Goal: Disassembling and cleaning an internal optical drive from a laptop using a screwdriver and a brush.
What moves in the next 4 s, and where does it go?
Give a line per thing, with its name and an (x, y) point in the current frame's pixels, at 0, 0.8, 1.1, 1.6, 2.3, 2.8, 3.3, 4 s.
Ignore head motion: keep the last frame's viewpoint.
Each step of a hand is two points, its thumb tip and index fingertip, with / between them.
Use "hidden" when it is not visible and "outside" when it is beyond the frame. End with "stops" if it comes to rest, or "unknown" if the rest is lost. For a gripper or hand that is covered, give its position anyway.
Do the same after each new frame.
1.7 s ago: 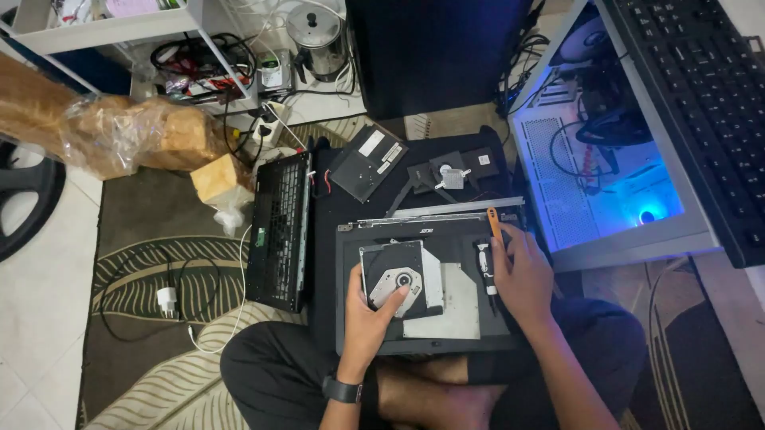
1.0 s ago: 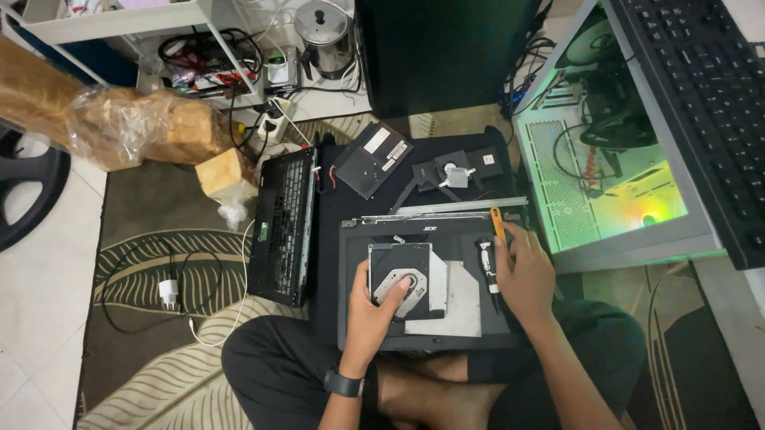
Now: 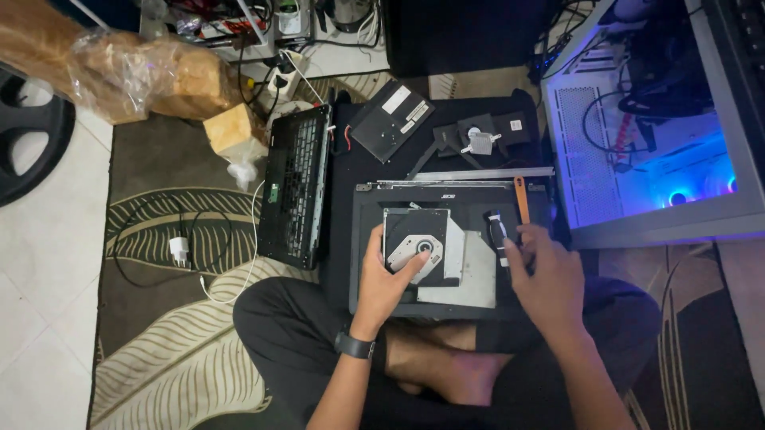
slim optical drive: (416, 246) (434, 250) (450, 260) stops
black and white precision screwdriver: (498, 239) (507, 242) (482, 272) (451, 315) (397, 250) (400, 237) (401, 232) (400, 230)
black screwdriver bit case: (482, 133) (482, 133) (482, 133) (482, 133) (482, 133) (482, 133) (482, 131) (537, 92)
left hand: (429, 253)/(403, 221) (429, 250)/(420, 224) (448, 264)/(426, 221) (442, 301)/(450, 286) (410, 255)/(410, 245) (410, 240)/(411, 235) (412, 236)/(413, 226) (409, 236)/(410, 226)
right hand: (505, 244)/(517, 233) (529, 267)/(515, 251) (507, 294)/(496, 293) (482, 321)/(480, 323) (505, 263)/(509, 258) (533, 231)/(526, 217) (512, 144)/(497, 108) (561, 104)/(568, 93)

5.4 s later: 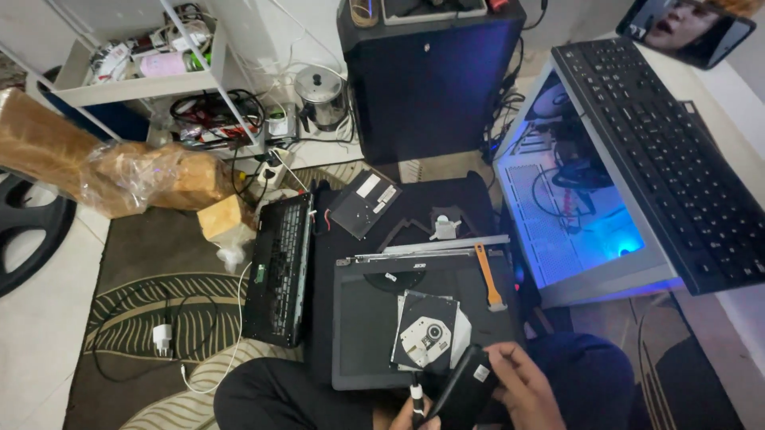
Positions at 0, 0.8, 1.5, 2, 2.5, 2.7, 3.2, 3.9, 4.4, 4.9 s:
black and white precision screwdriver: (417, 400) (406, 400) (405, 405) (402, 407) (404, 406) (405, 407) (401, 399) (392, 402) (398, 398) (388, 396)
black screwdriver bit case: (463, 388) (461, 384) (465, 379) (464, 378) (461, 379) (458, 383) (443, 393) (426, 416) (434, 417) (424, 412)
small metal screwdriver bit: hidden hidden hidden hidden hidden hidden (491, 330) (517, 355) hidden hidden
left hand: (421, 408)/(424, 418) outside/(431, 414) outside/(437, 425) outside/(430, 428) outside/(433, 425) outside/(429, 426) outside/(426, 414) outside/(409, 393) outside/(415, 409) (415, 427)/(402, 412)
right hand: (493, 354)/(484, 357) (538, 322)/(540, 298) (502, 329)/(503, 305) (498, 331)/(502, 304) (494, 320)/(498, 304) (505, 301)/(501, 295) (505, 324)/(481, 326) (528, 344)/(524, 358) (495, 345)/(484, 348) (475, 372)/(452, 363)

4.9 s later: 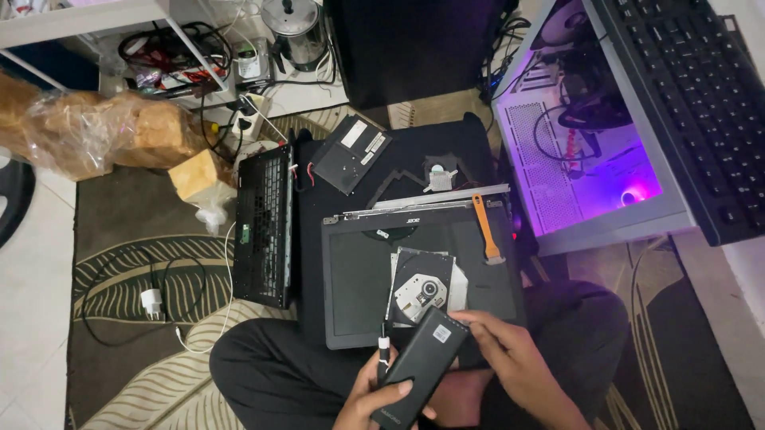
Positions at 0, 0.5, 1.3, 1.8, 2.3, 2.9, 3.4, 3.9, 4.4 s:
black and white precision screwdriver: (384, 352) (395, 353) (363, 345) (359, 341) (338, 286) (341, 289) (343, 288) (353, 295) (392, 312)
black screwdriver bit case: (421, 369) (430, 380) (434, 326) (433, 329) (477, 117) (454, 126) (454, 133) stops
left hand: (411, 381)/(398, 366) (403, 357)/(414, 363) (404, 357)/(381, 350) (391, 361)/(373, 349) (344, 283)/(318, 250) (349, 285)/(345, 261) (350, 285)/(346, 257) (367, 285)/(369, 272) (417, 315)/(413, 305)
right hand: (472, 327)/(448, 318) (459, 336)/(444, 343) (484, 280)/(482, 273) (478, 286)/(469, 272) (529, 112)/(511, 124) (493, 107)/(493, 128) (488, 128)/(502, 139) (514, 218)/(493, 226) (432, 304)/(422, 298)

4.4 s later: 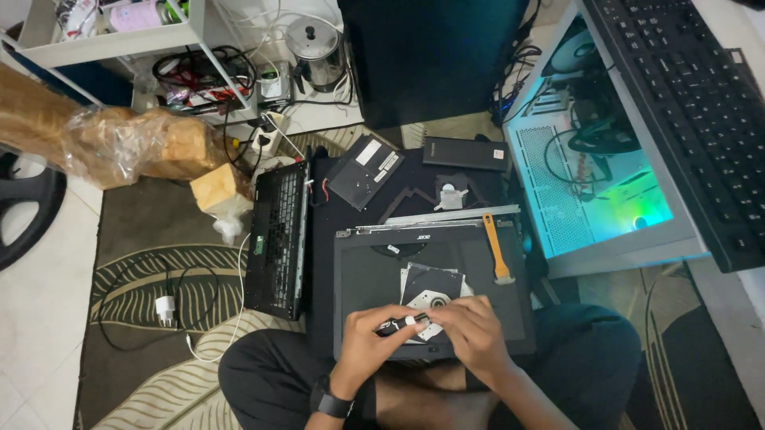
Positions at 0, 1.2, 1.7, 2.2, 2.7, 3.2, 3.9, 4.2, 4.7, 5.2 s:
black and white precision screwdriver: (398, 324) (398, 326) (396, 326) (391, 328) (487, 283) (467, 269) (454, 263) (459, 262) (459, 262) (466, 260)
small metal screwdriver bit: (427, 314) (427, 318) (436, 312) (445, 306) (453, 300) hidden hidden hidden hidden hidden
left hand: (423, 327)/(419, 318) (425, 331)/(418, 319) (423, 330)/(416, 321) (369, 328)/(398, 305) (431, 328)/(417, 292) (422, 289)/(426, 271) (437, 305)/(425, 269) (436, 305)/(430, 285) (438, 304)/(430, 302) (440, 304)/(432, 300)
right hand: (438, 318)/(428, 311) (438, 320)/(429, 321) (433, 325)/(426, 323) (403, 330)/(400, 319) (468, 290)/(465, 285) (455, 280)/(455, 274) (437, 278)/(450, 278) (442, 277)/(448, 265) (438, 279)/(445, 276) (448, 272)/(450, 275)

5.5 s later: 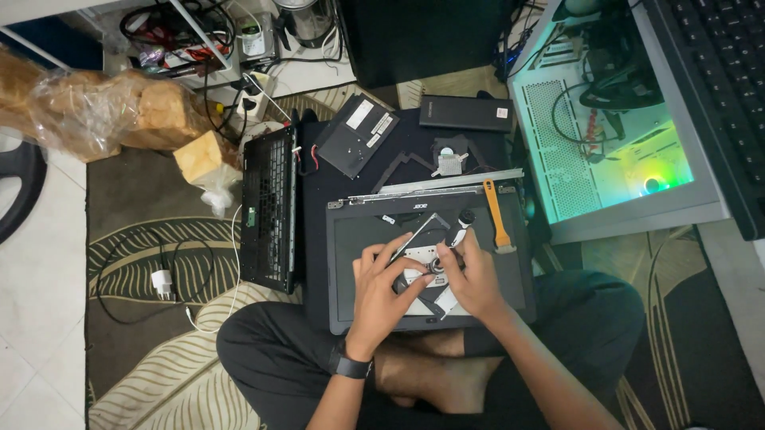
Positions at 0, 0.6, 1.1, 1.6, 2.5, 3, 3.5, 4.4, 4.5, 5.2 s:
slim optical drive: (427, 264) (427, 264) (427, 263) (427, 264) (426, 265) (425, 266) (429, 267) (434, 268) (431, 268) (477, 266)
black and white precision screwdriver: (460, 229) (460, 229) (459, 229) (459, 228) (459, 229) (457, 251) (485, 211) (474, 224) (475, 224) (469, 233)
left hand: (433, 277)/(424, 274) (432, 276)/(425, 275) (432, 276)/(425, 273) (432, 275)/(427, 271) (431, 274)/(426, 273) (431, 275)/(425, 271) (447, 295)/(418, 242) (451, 311)/(429, 243) (448, 312)/(423, 246) (416, 295)/(397, 241)
right hand: (442, 243)/(444, 247) (443, 248)/(450, 253) (443, 244)/(449, 251) (442, 243)/(445, 248) (442, 245)/(449, 253) (446, 253)/(448, 254) (477, 223)/(492, 196) (466, 232)/(473, 204) (464, 231)/(473, 204) (493, 292)/(503, 265)

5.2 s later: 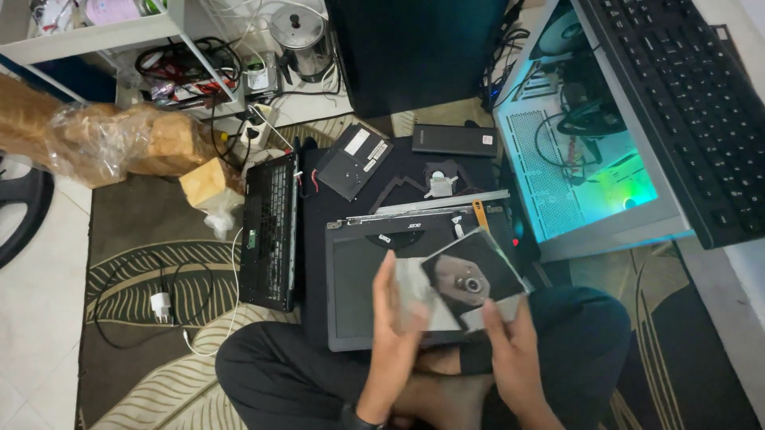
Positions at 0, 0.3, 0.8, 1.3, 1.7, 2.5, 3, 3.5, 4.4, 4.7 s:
slim optical drive: (472, 281) (404, 328) (419, 325) (460, 300) (462, 305) (414, 298) (406, 295) stops
left hand: (416, 305)/(397, 256) (374, 278)/(407, 247) (376, 278)/(404, 246) (364, 281)/(394, 252) (321, 300)/(345, 272) (318, 296)/(348, 268) (321, 293)/(351, 264) (313, 316)/(356, 283) (360, 266)/(431, 222) (368, 273)/(438, 228)
right hand: (488, 304)/(497, 279) (412, 364)/(405, 341) (419, 357)/(420, 335) (475, 330)/(478, 310) (485, 323)/(486, 297) (451, 341)/(450, 317) (464, 361)/(468, 329) (467, 336)/(478, 311) (443, 335)/(440, 307) (433, 339)/(423, 307)

